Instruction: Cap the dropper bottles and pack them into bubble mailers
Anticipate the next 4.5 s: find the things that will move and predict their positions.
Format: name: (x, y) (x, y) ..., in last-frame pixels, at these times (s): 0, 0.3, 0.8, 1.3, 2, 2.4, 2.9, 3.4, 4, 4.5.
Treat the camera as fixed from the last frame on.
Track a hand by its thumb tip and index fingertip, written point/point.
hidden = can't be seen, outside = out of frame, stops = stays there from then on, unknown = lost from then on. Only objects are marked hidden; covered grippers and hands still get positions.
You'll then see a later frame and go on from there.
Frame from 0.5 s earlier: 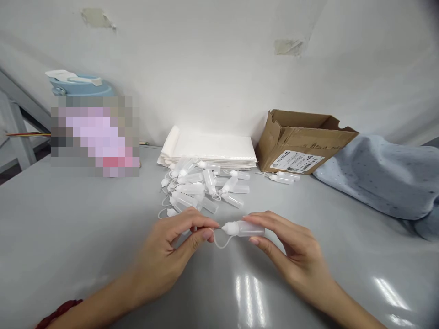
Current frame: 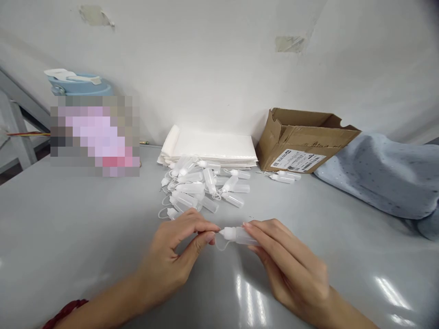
translucent dropper bottle with tethered cap: (239, 235) (235, 238) (237, 237) (232, 242) hidden hidden hidden hidden hidden hidden
translucent dropper bottle with tethered cap: (282, 178) (282, 178) (282, 178) (282, 178) (283, 179) (282, 183) (257, 219) (247, 230) (240, 237) (240, 237)
left hand: (209, 231)/(223, 236) (210, 233)/(224, 236) (209, 236)/(223, 241) (210, 248)/(210, 261) (211, 243)/(219, 246) (214, 244)/(220, 247) (209, 232)/(219, 219) (207, 227)/(214, 227) (212, 237)/(223, 243) (211, 240)/(223, 246)
right hand: (259, 245)/(245, 227) (258, 249)/(244, 233) (261, 246)/(243, 229) (250, 241)/(237, 222) (289, 187)/(281, 178) (276, 188)/(277, 182) (263, 216)/(251, 216) (251, 232)/(238, 229) (248, 241)/(233, 235) (249, 241)/(234, 236)

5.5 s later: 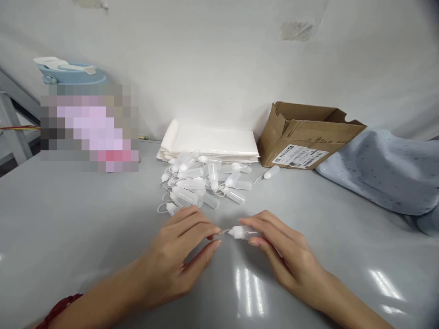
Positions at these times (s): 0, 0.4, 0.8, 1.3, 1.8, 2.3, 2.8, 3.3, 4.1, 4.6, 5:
translucent dropper bottle with tethered cap: (244, 232) (238, 240) (238, 243) (240, 239) (239, 231) hidden hidden hidden hidden hidden hidden
translucent dropper bottle with tethered cap: (272, 172) (272, 172) (272, 172) (272, 172) (272, 172) (271, 174) (271, 195) (248, 228) (247, 239) (247, 239) (243, 241)
left hand: (213, 238)/(224, 239) (212, 242)/(225, 248) (213, 245)/(227, 251) (215, 242)/(224, 246) (212, 236)/(217, 244) (217, 210)/(222, 204) (210, 221)/(218, 220) (209, 222)/(222, 217) (216, 231)/(226, 237) (217, 232)/(227, 237) (216, 235)/(228, 241)
right hand: (255, 238)/(237, 224) (251, 246)/(235, 233) (250, 249)/(233, 235) (250, 245)/(236, 231) (254, 230)/(243, 208) (279, 185)/(265, 174) (276, 197)/(264, 185) (257, 235)/(236, 220) (255, 246)/(238, 229) (255, 248)/(239, 237) (254, 250)/(236, 241)

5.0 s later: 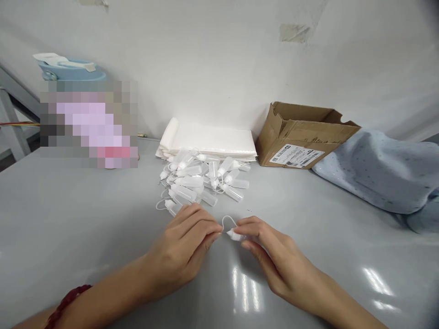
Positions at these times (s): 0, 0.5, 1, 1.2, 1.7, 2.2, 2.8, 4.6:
translucent dropper bottle with tethered cap: (239, 236) (234, 237) (233, 234) (233, 234) (230, 220) hidden hidden hidden
white bubble mailer: (210, 139) (210, 139) (210, 139) (210, 139) (210, 139) (210, 139) (202, 136) (269, 249)
left hand: (213, 231)/(224, 236) (214, 234)/(225, 239) (212, 232)/(220, 237) (213, 232)/(221, 238) (202, 218)/(210, 223) (186, 195)/(194, 191) (188, 213)/(202, 213) (221, 250)/(211, 258)
right hand: (249, 245)/(232, 236) (247, 246)/(229, 240) (248, 245)/(230, 238) (247, 243)/(228, 237) (235, 234)/(232, 209) (239, 218)/(235, 198) (206, 151)/(204, 143) (256, 264)/(234, 224)

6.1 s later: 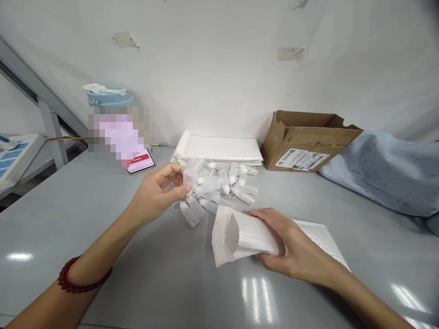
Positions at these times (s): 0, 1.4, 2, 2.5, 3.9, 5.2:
white bubble mailer: (276, 240) (277, 232) (277, 234) (275, 230) (283, 245) (285, 251)
translucent dropper bottle with tethered cap: hidden hidden (197, 176) (217, 203) hidden hidden
left hand: (192, 184)/(188, 179) (200, 191)/(203, 183) (200, 185)/(199, 175) (214, 206)/(219, 195) (217, 212)/(228, 236) (228, 238)/(230, 259)
right hand: (265, 250)/(246, 215) (264, 238)/(252, 207) (260, 241)/(250, 208) (264, 237)/(254, 203) (254, 246)/(246, 212) (258, 260)/(240, 215)

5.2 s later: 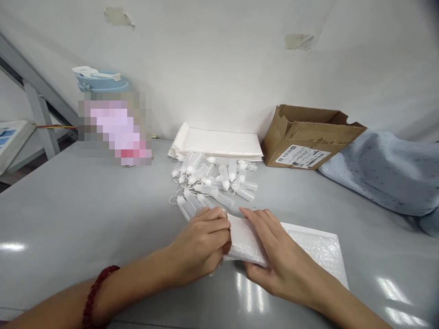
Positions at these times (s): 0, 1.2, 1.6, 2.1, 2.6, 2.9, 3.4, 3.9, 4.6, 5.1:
white bubble mailer: (283, 248) (290, 247) (294, 238) (334, 194) (301, 185) stops
white bubble mailer: (219, 142) (219, 142) (219, 142) (219, 142) (219, 142) (219, 142) (219, 142) (226, 140) (250, 178) (260, 196)
left hand: (226, 233)/(226, 254) (225, 234)/(222, 252) (227, 258)/(242, 238) (276, 195)/(270, 209) unknown
right hand: (254, 255)/(238, 211) (249, 266)/(231, 243) (258, 264)/(238, 245) (298, 194)/(303, 181) (287, 196)/(283, 178) (291, 196)/(279, 183) (294, 198)/(279, 186) (292, 193)/(284, 181) (286, 213)/(277, 187) (289, 215)/(274, 191)

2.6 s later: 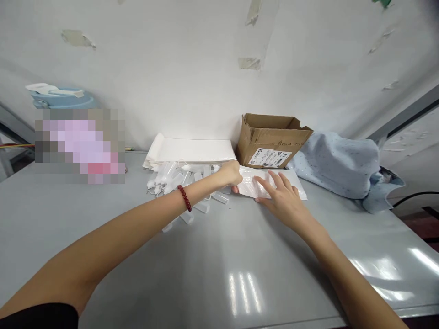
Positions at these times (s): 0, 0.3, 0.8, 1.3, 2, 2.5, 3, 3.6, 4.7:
white bubble mailer: (194, 150) (194, 150) (194, 150) (198, 149) (207, 184) (221, 197) (233, 240) (235, 224) (234, 240)
translucent dropper bottle with tethered cap: (162, 218) (162, 218) (162, 218) (162, 218) (162, 218) (162, 218) (162, 218) (163, 217) (192, 235)
right hand: (260, 195)/(255, 179) (263, 195)/(253, 183) (265, 196)/(253, 186) (262, 192)/(256, 181) (251, 211)/(241, 188) (256, 212)/(240, 192) (231, 259)/(218, 215) (242, 237)/(228, 213) (235, 249)/(216, 220)

